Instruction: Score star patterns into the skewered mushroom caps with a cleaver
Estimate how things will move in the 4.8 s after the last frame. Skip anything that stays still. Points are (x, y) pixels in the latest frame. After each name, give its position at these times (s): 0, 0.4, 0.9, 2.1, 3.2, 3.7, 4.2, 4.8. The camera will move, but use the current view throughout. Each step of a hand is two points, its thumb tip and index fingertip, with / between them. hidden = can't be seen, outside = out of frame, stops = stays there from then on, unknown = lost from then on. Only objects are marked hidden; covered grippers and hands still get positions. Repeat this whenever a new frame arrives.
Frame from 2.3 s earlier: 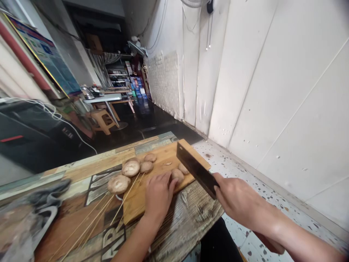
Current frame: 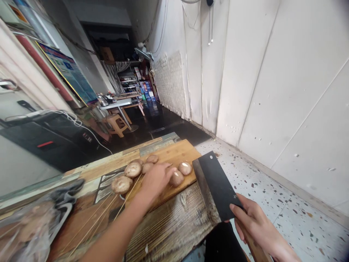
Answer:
cleaver with wooden handle: (216, 188) (200, 183) (199, 186) (198, 183) (210, 172) (210, 178) (212, 176) (236, 171)
skewer of two brown mushroom caps: (181, 173) (175, 176) (173, 177) (174, 177) (179, 173) (179, 173) (179, 182) (205, 187)
left hand: (174, 170)/(172, 167) (176, 182)/(174, 174) (175, 183)/(172, 171) (175, 183)/(173, 172) (170, 172)/(172, 176) (166, 166)/(167, 162) (174, 187)/(174, 184) (195, 188)/(200, 182)
right hand: (227, 203)/(231, 212) (215, 190)/(214, 192) (212, 192)/(217, 196) (211, 184)/(215, 189) (221, 178)/(230, 188) (222, 187)/(232, 193) (225, 187)/(235, 195) (247, 183)/(256, 195)

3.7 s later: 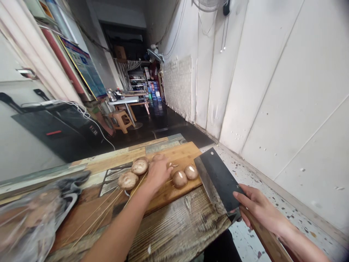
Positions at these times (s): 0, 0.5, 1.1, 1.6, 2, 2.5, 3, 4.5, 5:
cleaver with wooden handle: (218, 183) (220, 182) (244, 179) (221, 199) (218, 200) (218, 199) (213, 192) (204, 200) (197, 196)
skewer of two brown mushroom caps: (185, 175) (185, 184) (213, 192) (187, 174) stops
left hand: (172, 166)/(174, 163) (180, 189)/(180, 186) (203, 193)/(207, 187) (181, 176)/(185, 162) (190, 185)/(186, 176) (188, 185)/(187, 175) (187, 185)/(188, 175) (185, 187)/(188, 183) (185, 186)/(187, 183)
right hand: (230, 195)/(241, 202) (234, 195)/(244, 204) (256, 193)/(264, 207) (234, 211)/(243, 226) (231, 210)/(236, 226) (234, 205)/(240, 221) (224, 196)/(233, 210) (235, 246)/(226, 218) (223, 237)/(213, 208)

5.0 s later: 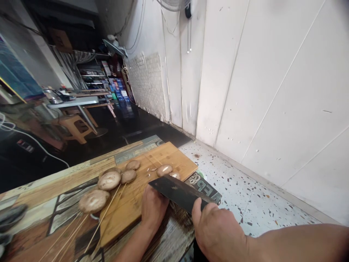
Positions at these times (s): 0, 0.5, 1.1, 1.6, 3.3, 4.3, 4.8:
cleaver with wooden handle: (180, 194) (183, 193) (211, 181) (216, 187) (203, 182) (207, 181) (201, 171)
left hand: (167, 188)/(169, 184) (167, 188)/(168, 183) (178, 178)/(174, 171) (174, 174)/(175, 180) (170, 174)/(172, 180) (145, 179)/(150, 177) (163, 177)/(164, 163)
right hand: (207, 223)/(196, 200) (211, 223)/(197, 201) (229, 194)/(237, 207) (231, 202)/(238, 211) (218, 177)/(223, 182) (220, 180)/(220, 184) (212, 176)/(220, 180)

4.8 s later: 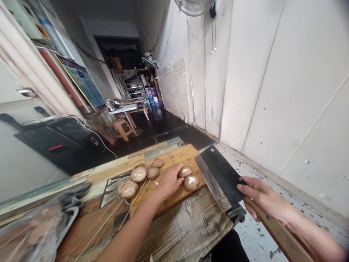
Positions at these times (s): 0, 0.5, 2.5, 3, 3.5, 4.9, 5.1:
cleaver with wooden handle: (221, 178) (210, 176) (204, 192) (201, 190) (198, 189) (222, 180) (221, 179)
skewer of two brown mushroom caps: (189, 178) (189, 180) hidden hidden (196, 176) (196, 180) (195, 181)
right hand: (233, 187)/(243, 193) (222, 179)/(231, 182) (240, 218)/(224, 200) (232, 214)/(220, 198) (232, 214)/(219, 198) (240, 187)/(251, 196) (235, 181)/(245, 186)

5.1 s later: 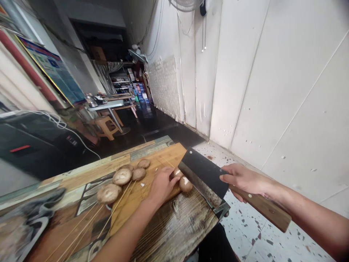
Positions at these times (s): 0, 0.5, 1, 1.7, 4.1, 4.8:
skewer of two brown mushroom caps: (182, 180) (182, 180) (182, 180) (181, 180) (182, 180) (129, 198)
left hand: (178, 176)/(179, 176) (177, 177)/(179, 173) (177, 176)/(179, 174) (178, 176)/(179, 174) (166, 162)/(169, 165) (72, 240)/(71, 241)
right hand: (219, 178)/(228, 183) (219, 179)/(228, 183) (217, 175)/(228, 177) (216, 176)/(227, 180) (220, 188)/(222, 196) unknown

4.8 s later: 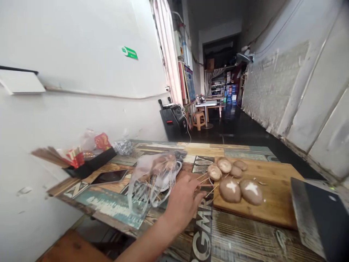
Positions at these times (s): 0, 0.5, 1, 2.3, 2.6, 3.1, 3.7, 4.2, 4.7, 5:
cleaver with wooden handle: hidden hidden hidden (330, 225) (327, 228) outside outside outside (320, 249) (341, 252)
skewer of two brown mushroom caps: (241, 191) (194, 157) (195, 164) (199, 165) stops
skewer of two large mushroom caps: (219, 169) (219, 169) (219, 169) (256, 191) (265, 194) stops
left hand: (202, 190)/(200, 189) (181, 178)/(182, 181) (188, 177)/(186, 177) (244, 208)/(255, 200) (261, 216)/(263, 205) (267, 217)/(271, 207) (266, 218)/(272, 207) (267, 218)/(271, 207) (266, 217)/(270, 207) (269, 222)/(273, 211)

